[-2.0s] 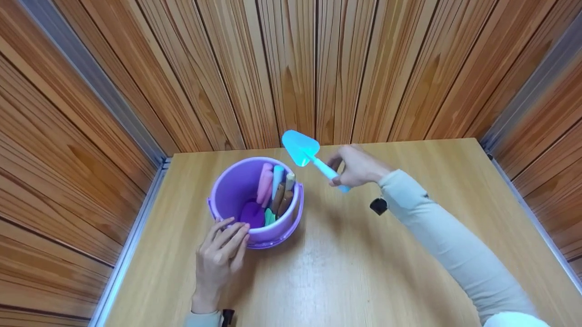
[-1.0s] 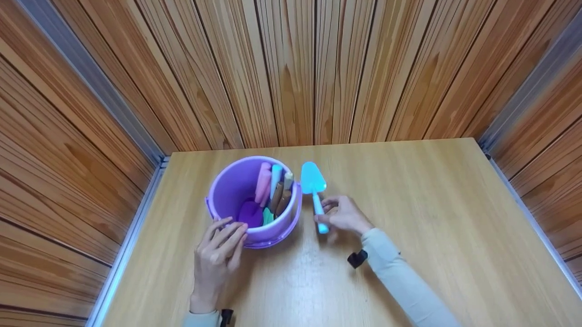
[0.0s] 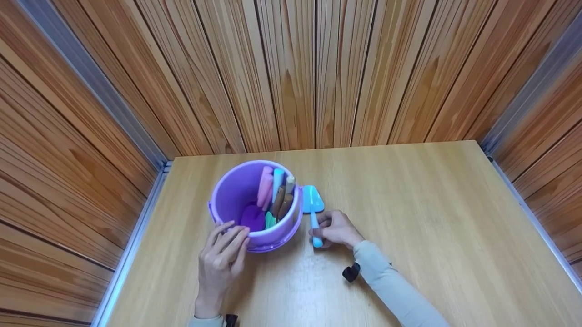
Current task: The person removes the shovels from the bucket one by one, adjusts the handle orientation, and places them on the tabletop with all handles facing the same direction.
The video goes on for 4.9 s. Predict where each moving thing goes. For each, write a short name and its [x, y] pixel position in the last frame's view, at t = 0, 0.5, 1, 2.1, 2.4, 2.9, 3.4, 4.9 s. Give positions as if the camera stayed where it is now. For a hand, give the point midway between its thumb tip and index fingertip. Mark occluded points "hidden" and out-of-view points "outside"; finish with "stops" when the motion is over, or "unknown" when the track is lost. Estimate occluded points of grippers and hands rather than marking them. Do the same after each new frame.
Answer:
purple pointed trowel with pink handle: [263, 195] [263, 195] [263, 195] [263, 195] [263, 195] [263, 195] [251, 214] [256, 178]
right hand: [316, 228] [314, 228] [316, 229] [306, 165] [280, 174] [262, 199] [266, 205] [280, 170]

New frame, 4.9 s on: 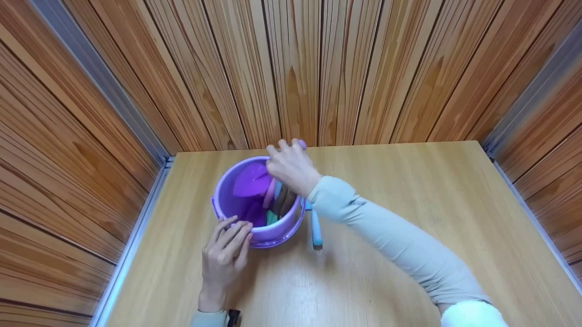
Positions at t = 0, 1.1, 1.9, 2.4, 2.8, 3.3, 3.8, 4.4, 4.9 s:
purple pointed trowel with pink handle: [265, 172] [324, 166] [335, 190] [339, 203] [341, 209] [339, 211] [342, 211] [344, 216] [344, 216]
right hand: [283, 167] [342, 179] [342, 205] [344, 217] [343, 221] [342, 223] [341, 225] [343, 203] [325, 164]

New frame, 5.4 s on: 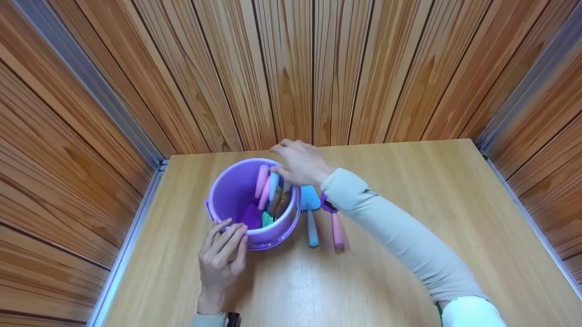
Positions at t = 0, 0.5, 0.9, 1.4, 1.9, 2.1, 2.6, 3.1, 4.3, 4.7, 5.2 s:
purple square shovel with pink handle: [258, 195] [258, 195] [258, 195] [254, 203] [252, 205] [251, 204] [251, 193] [251, 175] [301, 153] [324, 158] [346, 177]
right hand: [275, 161] [264, 183] [264, 195] [265, 201] [264, 201] [262, 201] [263, 181] [271, 159] [323, 172] [340, 178] [357, 196]

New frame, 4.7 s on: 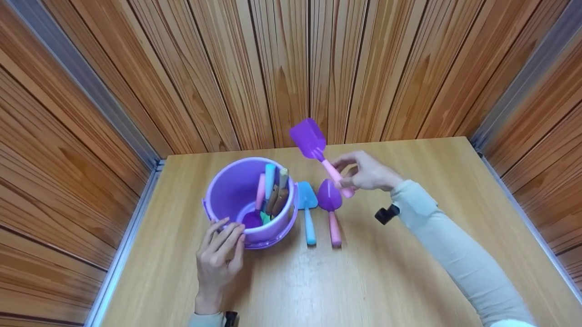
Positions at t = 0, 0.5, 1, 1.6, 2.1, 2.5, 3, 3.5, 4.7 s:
purple square shovel with pink handle: [321, 158] [342, 177] [354, 193] [354, 208] [354, 209] [355, 209] [351, 206] stops
right hand: [337, 178] [353, 195] [362, 209] [362, 221] [361, 222] [362, 221] [362, 207] [340, 171] [256, 200]

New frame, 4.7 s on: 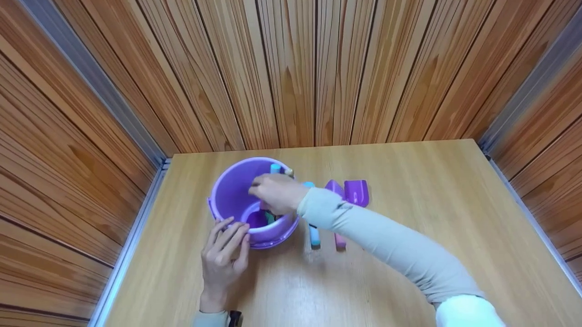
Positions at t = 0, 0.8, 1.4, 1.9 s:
purple square shovel with pink handle: [262, 212] [258, 214] [257, 212] [253, 199]
right hand: [260, 200] [266, 204] [262, 200] [264, 183]

